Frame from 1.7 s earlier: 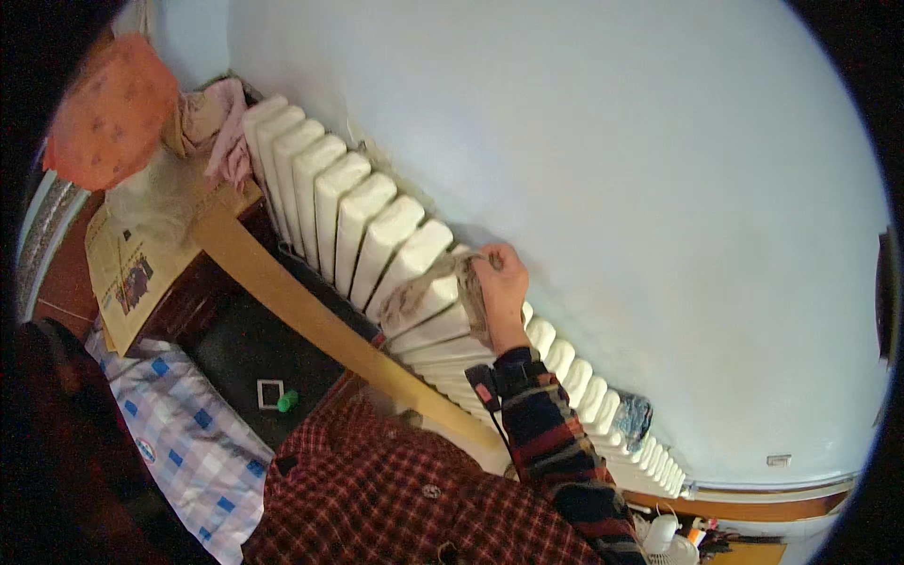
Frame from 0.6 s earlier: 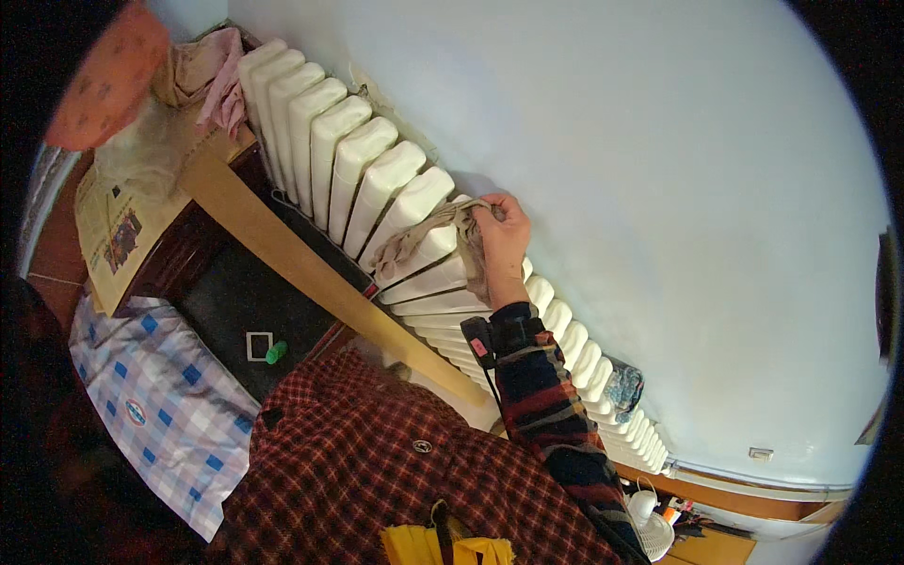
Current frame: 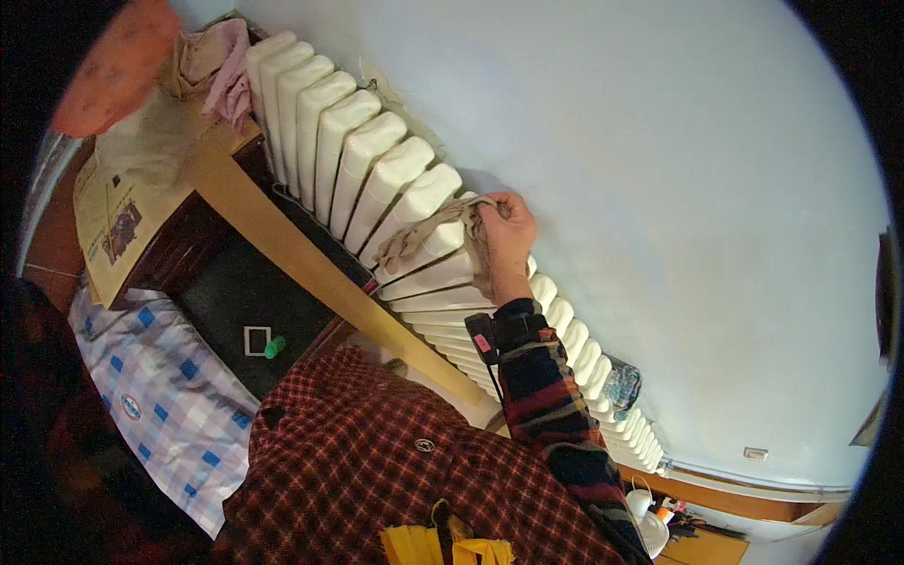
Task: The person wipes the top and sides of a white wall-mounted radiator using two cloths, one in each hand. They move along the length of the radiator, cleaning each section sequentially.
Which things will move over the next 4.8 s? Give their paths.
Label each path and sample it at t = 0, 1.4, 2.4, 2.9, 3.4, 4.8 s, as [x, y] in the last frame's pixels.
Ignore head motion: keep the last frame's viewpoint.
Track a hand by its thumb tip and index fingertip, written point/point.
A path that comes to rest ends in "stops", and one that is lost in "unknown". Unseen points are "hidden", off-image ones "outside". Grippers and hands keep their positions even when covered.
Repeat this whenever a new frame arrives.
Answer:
gray-beige cleaning cloth: [441, 226] [426, 185] [375, 180] [393, 159] [391, 261] [342, 89]
left hand: [327, 131]/[349, 89] [380, 228]/[396, 211] [342, 237]/[351, 231] [355, 208]/[365, 217] [332, 300]/[334, 307] [367, 155]/[379, 126]
right hand: [486, 206]/[490, 201] [447, 184]/[438, 171] [423, 167]/[403, 148] [446, 168]/[435, 143] [446, 220]/[437, 214] [512, 253]/[512, 243]

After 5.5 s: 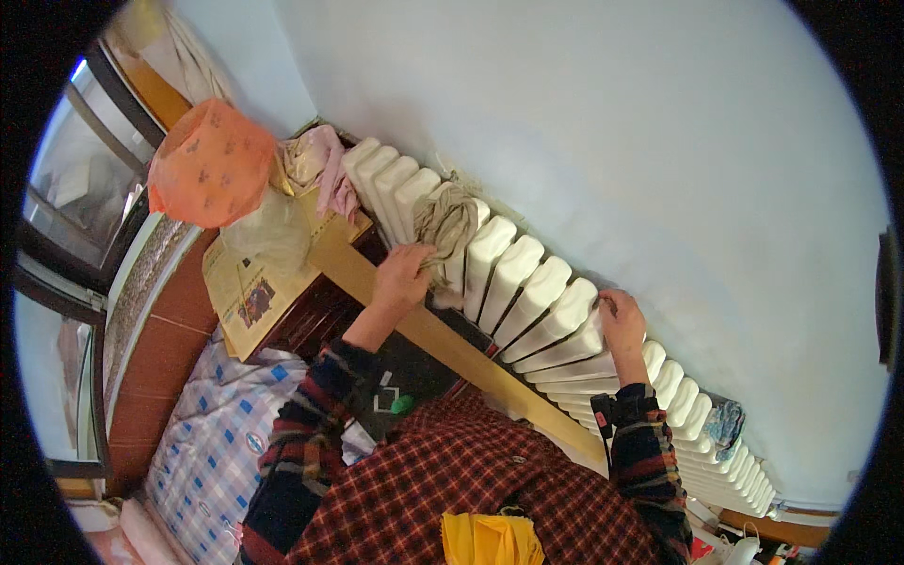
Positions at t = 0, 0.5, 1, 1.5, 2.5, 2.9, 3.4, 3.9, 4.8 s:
gray-beige cleaning cloth: [446, 226] [457, 213] [445, 246] [473, 221] [475, 253] [452, 263] [472, 224] [487, 298] [462, 191]
left hand: [430, 263]/[433, 242] [474, 226]/[478, 210] [439, 248]/[438, 226] [481, 230]/[485, 222] [493, 217]/[478, 223] [471, 234]/[459, 224] [511, 239]/[515, 232] [514, 251]/[527, 236] [462, 216]/[475, 209]

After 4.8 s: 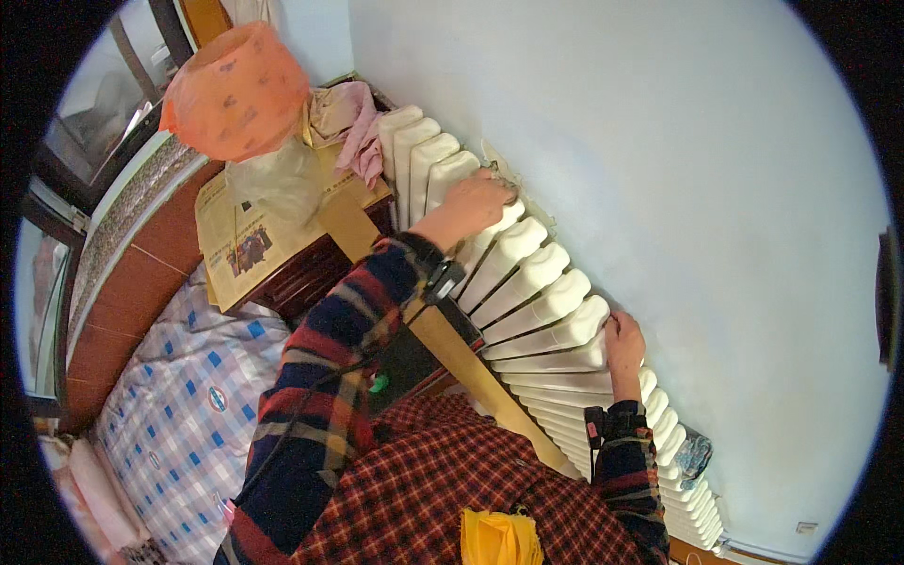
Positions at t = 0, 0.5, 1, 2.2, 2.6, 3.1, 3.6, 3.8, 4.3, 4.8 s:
gray-beige cleaning cloth: [497, 184] [476, 227] [438, 310] [493, 277] [480, 265] [469, 254] [459, 273] [460, 218] [465, 188] [471, 181]
left hand: [491, 208]/[505, 203] [471, 227]/[487, 203] [435, 282]/[437, 264] [480, 304]/[490, 261] [480, 287]/[479, 255] [469, 237]/[472, 242] [454, 262]/[458, 270] [447, 231]/[445, 225] [448, 197]/[452, 187] [455, 194]/[461, 181]
right hand: [611, 320]/[611, 314] [611, 322]/[613, 317] [612, 324]/[613, 319] [522, 247]/[508, 232] [497, 249]/[482, 240] [503, 199]/[508, 194] [484, 219]/[484, 214] [491, 184]/[494, 181] [488, 189]/[478, 176] [489, 177]/[489, 171]

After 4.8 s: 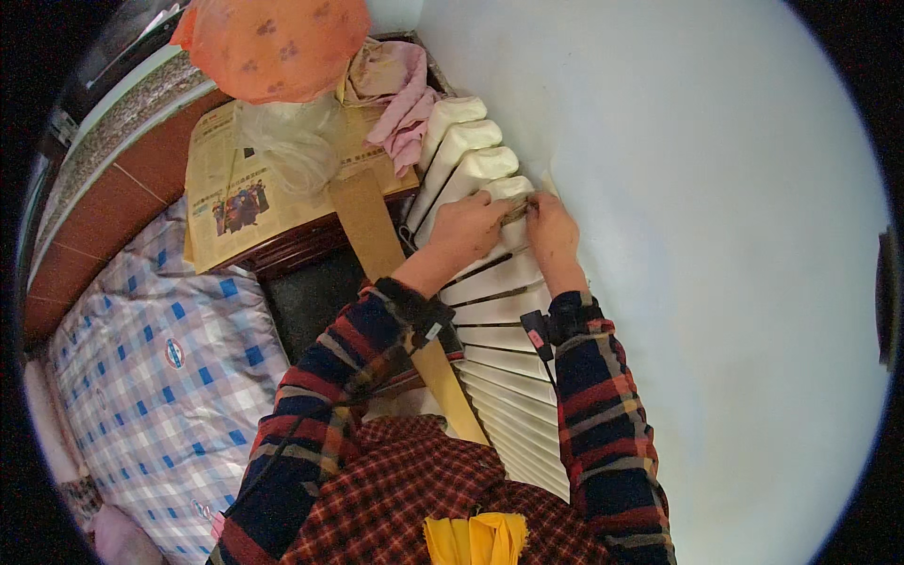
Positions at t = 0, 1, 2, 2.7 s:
gray-beige cleaning cloth: [514, 208] [397, 315] [496, 196] [490, 161]
left hand: [497, 219]/[506, 207] [399, 290]/[401, 287] [467, 213]/[476, 196] [519, 187]/[520, 182]
right hand: [532, 208]/[534, 200] [532, 308]/[539, 280] [563, 326]/[568, 306] [560, 326]/[565, 303]

